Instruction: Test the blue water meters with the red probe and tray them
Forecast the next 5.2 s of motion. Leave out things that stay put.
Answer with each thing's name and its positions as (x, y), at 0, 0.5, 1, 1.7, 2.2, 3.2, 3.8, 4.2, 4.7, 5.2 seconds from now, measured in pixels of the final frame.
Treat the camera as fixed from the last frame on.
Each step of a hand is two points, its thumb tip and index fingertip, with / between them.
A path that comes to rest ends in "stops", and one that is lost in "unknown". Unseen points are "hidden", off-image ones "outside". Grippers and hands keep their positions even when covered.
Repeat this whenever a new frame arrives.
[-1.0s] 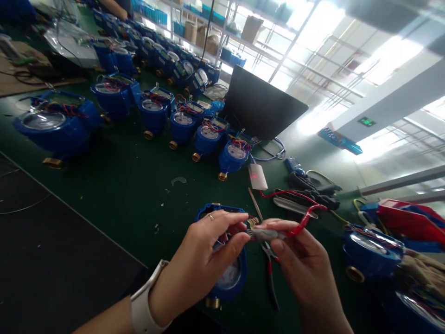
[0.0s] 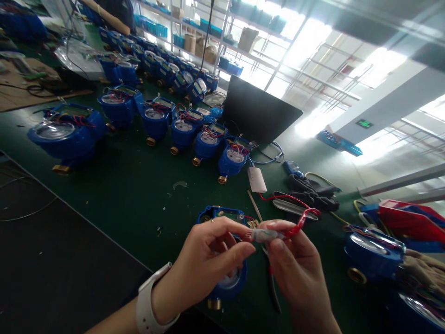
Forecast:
blue water meter: (227, 267) (227, 267) (222, 250) stops
red test probe with cable: (271, 236) (263, 223) (258, 225) stops
left hand: (253, 245)/(254, 237) (186, 205)/(186, 221) (215, 226)/(218, 202) (216, 229)/(222, 211) stops
right hand: (269, 239)/(266, 228) (262, 225)/(258, 219) (253, 227)/(249, 225) stops

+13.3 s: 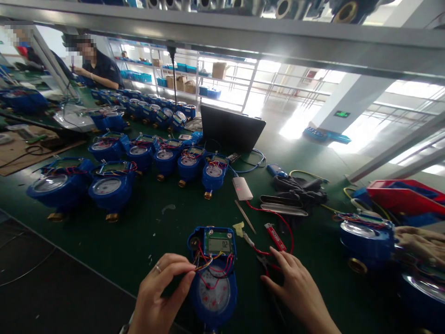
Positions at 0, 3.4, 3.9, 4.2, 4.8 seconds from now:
red-handled cutting pliers: (268, 276) hidden hidden hidden (268, 292)
left hand: (189, 271)/(194, 272) (192, 284)/(197, 284) (194, 285)/(198, 284) (189, 282)/(194, 285) (165, 274)/(168, 259)

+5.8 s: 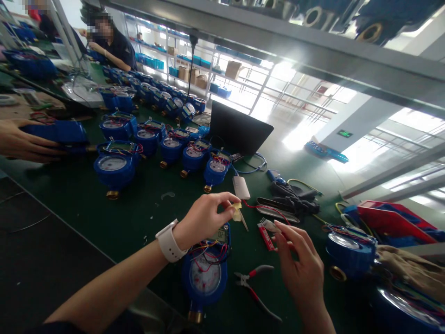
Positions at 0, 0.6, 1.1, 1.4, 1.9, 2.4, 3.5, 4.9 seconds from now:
red test probe with cable: (272, 227) (251, 221) (246, 233) (239, 234) (237, 235) stops
yellow tape scrap: (236, 212) (210, 197) stops
left hand: (238, 209)/(242, 203) (246, 220)/(239, 227) (192, 208)/(188, 230) (201, 225)/(202, 211) (206, 230)/(206, 216) stops
right hand: (275, 236)/(269, 223) (254, 242)/(255, 233) (251, 233)/(245, 229) (239, 239)/(234, 235) stops

